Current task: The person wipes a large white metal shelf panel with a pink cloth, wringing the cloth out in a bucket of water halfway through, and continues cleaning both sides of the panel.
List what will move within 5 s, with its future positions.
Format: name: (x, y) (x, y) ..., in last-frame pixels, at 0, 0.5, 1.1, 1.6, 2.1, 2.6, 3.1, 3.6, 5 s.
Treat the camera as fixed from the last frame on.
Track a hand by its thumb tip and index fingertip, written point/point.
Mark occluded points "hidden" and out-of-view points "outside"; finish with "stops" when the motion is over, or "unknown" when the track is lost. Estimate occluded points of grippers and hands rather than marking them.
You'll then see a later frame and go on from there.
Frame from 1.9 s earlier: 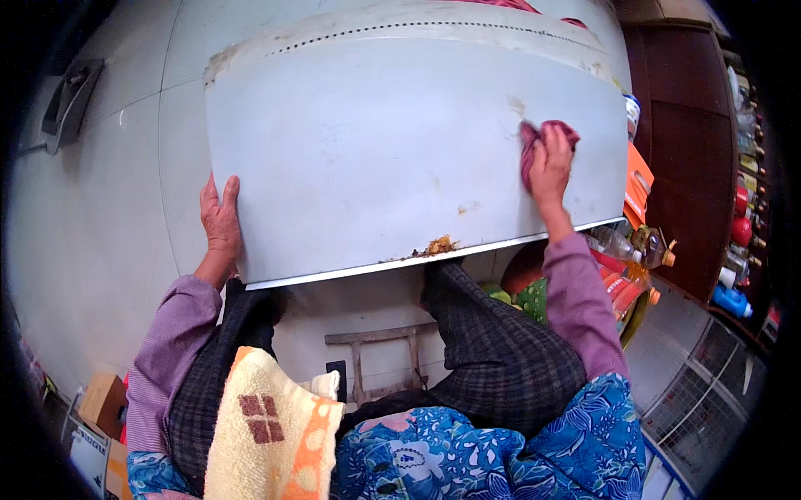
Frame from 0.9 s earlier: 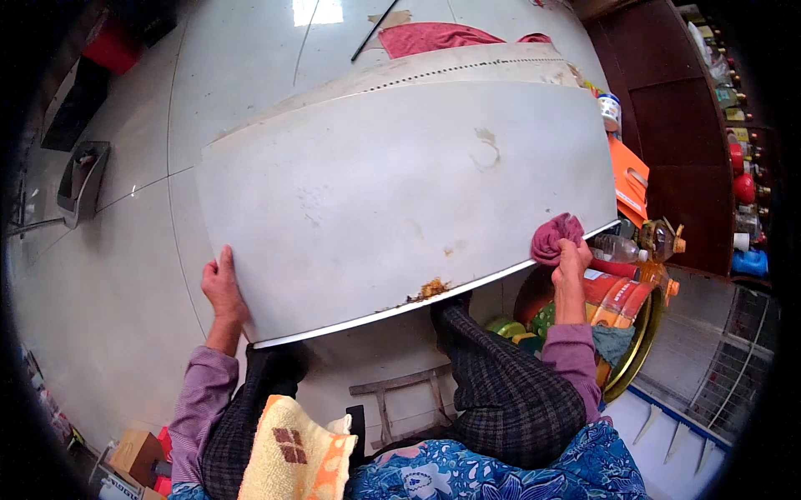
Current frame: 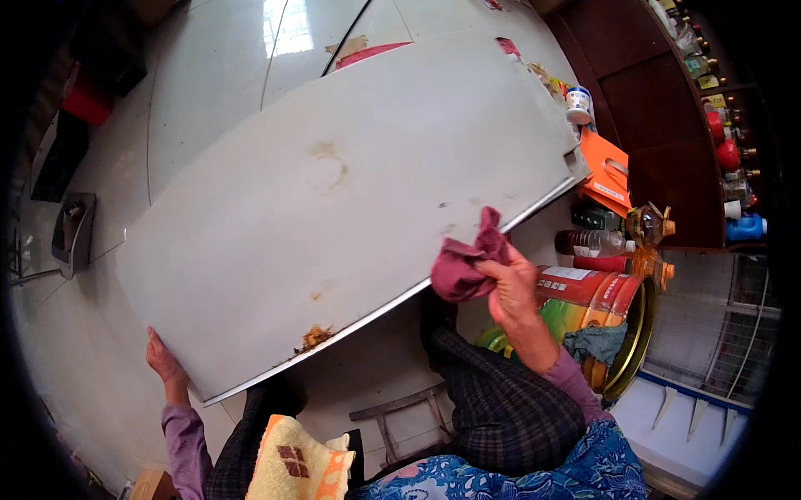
large white metal shelf panel with red edge: (350, 206) (335, 212) (352, 215) (352, 216) (352, 209) (349, 207) (352, 211) stops
dark pink cleaning cloth: (468, 262) (498, 224) (481, 162) (503, 174) (538, 153) (533, 128) (502, 92) (292, 187) (354, 175)
left hand: (149, 327)/(166, 335) (161, 324)/(175, 334) (176, 315)/(189, 337) (173, 317)/(187, 337) (174, 320)/(190, 320) (171, 319)/(188, 322) (175, 322)/(188, 338) (173, 325)/(185, 342) (180, 319)/(187, 345)
right hand: (479, 263)/(486, 229) (498, 215)/(502, 183) (465, 181)/(468, 166) (487, 191)/(497, 179) (520, 159)/(538, 155) (519, 131)/(528, 130) (498, 89)/(500, 82) (328, 181)/(305, 179) (350, 164)/(356, 166)

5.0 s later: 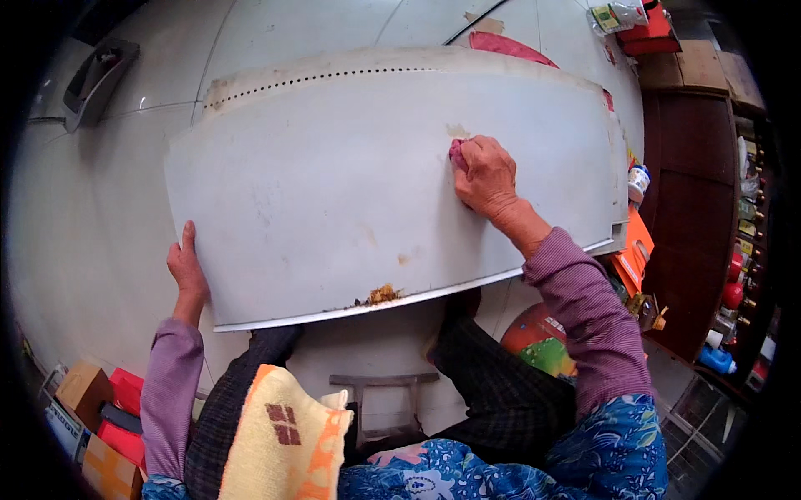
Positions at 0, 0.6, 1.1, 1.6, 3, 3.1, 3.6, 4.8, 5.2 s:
large white metal shelf panel with red edge: (419, 185) (415, 185) (416, 182) (416, 183) (417, 183) (419, 186) (422, 189) (425, 169) (417, 171)
dark pink cleaning cloth: (459, 155) (451, 143) (448, 149) (457, 119) (465, 135) (475, 133) (470, 178) (549, 197) (564, 206)
right hand: (461, 143)/(464, 146) (460, 139)/(459, 142) (453, 148)/(456, 151) (458, 125)/(456, 124) (464, 135)/(471, 139) (471, 127)/(479, 132) (473, 170)/(477, 174) (554, 180)/(553, 181) (564, 197)/(565, 197)

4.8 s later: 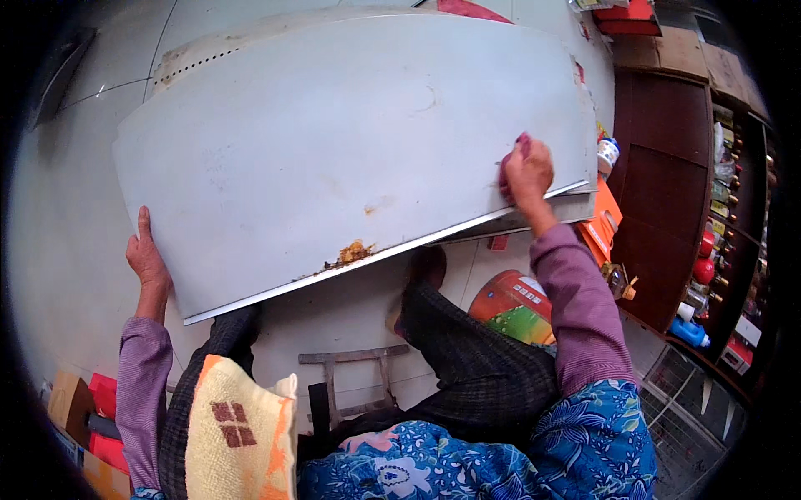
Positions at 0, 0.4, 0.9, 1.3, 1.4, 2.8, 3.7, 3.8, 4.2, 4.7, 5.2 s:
large white metal shelf panel with red edge: (382, 135) (374, 138) (369, 138) (374, 132) (366, 134) (345, 135) (335, 138) (341, 134) (335, 139) (328, 143) (327, 141)
dark pink cleaning cloth: (513, 162) (529, 173) (509, 178) (536, 132) (484, 111) (389, 172) (284, 170) (270, 144) (272, 152) (288, 193) (262, 181)
left hand: (142, 208)/(147, 242) (139, 210)/(142, 244) (136, 213)/(140, 246) (136, 212)/(139, 246) (135, 215)/(138, 249) (144, 210)/(152, 239) (153, 212)/(161, 228) (152, 208)/(160, 225) (150, 207)/(160, 236) stops
right hand: (519, 145)/(517, 146) (529, 163)/(530, 163) (497, 184)/(512, 177) (514, 133)/(524, 129) (467, 124)/(475, 115) (370, 205)/(348, 173) (233, 173)/(219, 175) (222, 135)/(208, 136) (222, 154)/(209, 154) (247, 203)/(239, 206) (225, 146)/(217, 141)

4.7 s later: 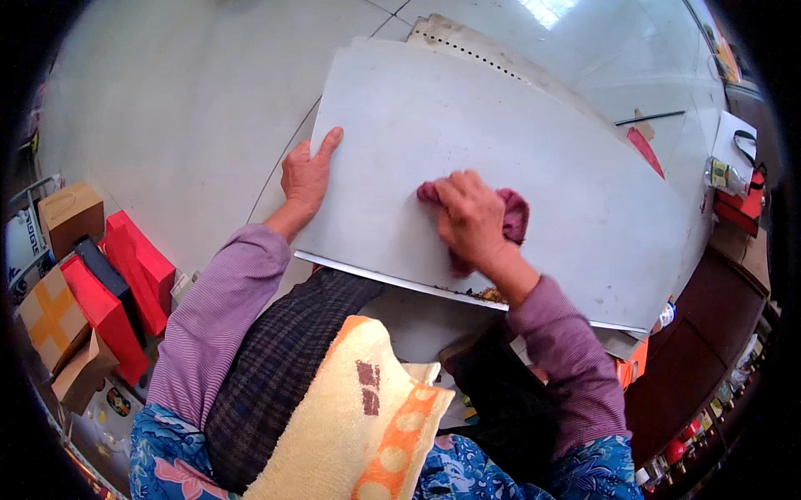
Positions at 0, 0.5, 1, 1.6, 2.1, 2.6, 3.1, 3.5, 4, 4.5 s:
large white metal shelf panel with red edge: (528, 200) (527, 197) (532, 192) (551, 206) (541, 204) (548, 210) (543, 199) (532, 199) (522, 195) (572, 229)
dark pink cleaning cloth: (488, 219) (472, 193) (499, 113) (620, 236) (573, 259) (610, 252) (596, 254) (570, 184) (652, 303) (581, 348)
left hand: (338, 130)/(323, 156) (338, 129)/(318, 157) (345, 130)/(326, 156) (325, 126)/(313, 155) (317, 122)/(306, 154) (322, 120)/(305, 151) (311, 111)/(297, 140) (297, 109)/(287, 137) (303, 98)/(307, 113) (320, 72)/(309, 98)
right hand: (448, 199)/(441, 196) (461, 141)/(456, 131) (466, 67)/(462, 62) (632, 207)/(630, 206) (574, 236)/(577, 229) (625, 219)/(627, 217) (578, 263)/(596, 243) (547, 195)/(553, 172) (644, 299)/(656, 297) (607, 338)/(603, 334)

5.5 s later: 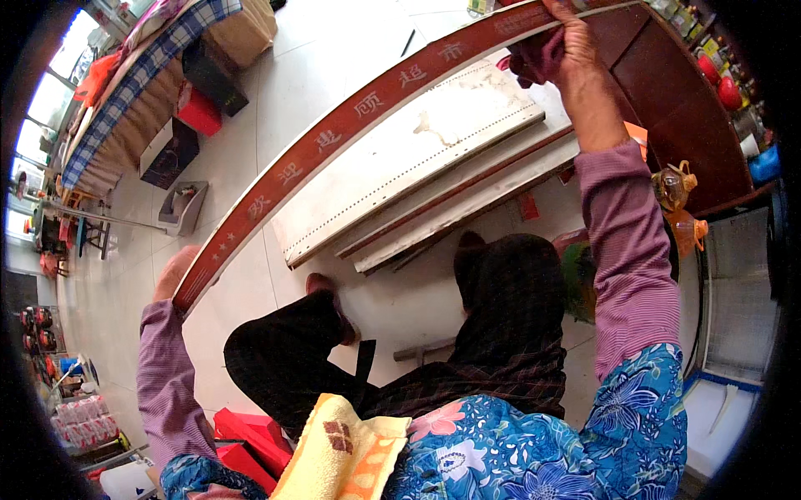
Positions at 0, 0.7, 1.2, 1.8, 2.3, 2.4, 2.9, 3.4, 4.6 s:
large white metal shelf panel with red edge: (369, 115) (388, 156) (390, 146) (383, 139) (371, 153) (370, 148) (409, 139) (420, 136) (419, 131)
dark pink cleaning cloth: (536, 56) (510, 81) (501, 76) (372, 128) (430, 109) (375, 105) (343, 155) (486, 83) (561, 90)
left hand: (206, 251)/(213, 254) (187, 224)/(219, 237) (284, 157)/(268, 145) (270, 137)/(276, 141) (269, 140)/(282, 139) (262, 136)/(278, 137) (284, 143)/(278, 141) (276, 151)/(268, 149) (260, 165)/(244, 156)
right hand: outside (513, 22)/(519, 44) (505, 18)/(507, 41) (355, 129)/(373, 101) (423, 106)/(427, 94) (364, 105)/(371, 94) (353, 164)/(340, 151) (493, 95)/(488, 74) (567, 79)/(566, 79)

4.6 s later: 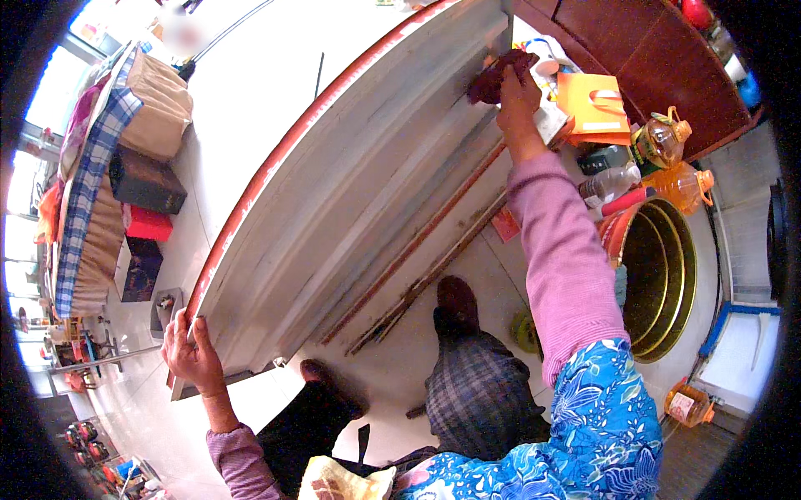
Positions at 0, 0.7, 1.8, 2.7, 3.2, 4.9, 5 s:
large white metal shelf panel with red edge: (344, 200) (337, 199) (350, 196) (333, 195) (349, 189) (255, 314) (256, 313)
dark pink cleaning cloth: (501, 77) (420, 177) (358, 282) (337, 249) (495, 78) (250, 246) (264, 225)
left hand: (196, 318)/(180, 311) (186, 325)/(170, 315) (198, 318)/(183, 308) (194, 319)/(177, 311) (202, 317)/(184, 309) (180, 328)/(186, 295) (182, 326)/(187, 294)
right hand: (504, 62)/(503, 59) (430, 178)/(437, 156) (358, 280)/(359, 272) (337, 237)/(328, 239) (501, 76)/(501, 65) (270, 246)/(244, 245) (286, 223)/(261, 222)

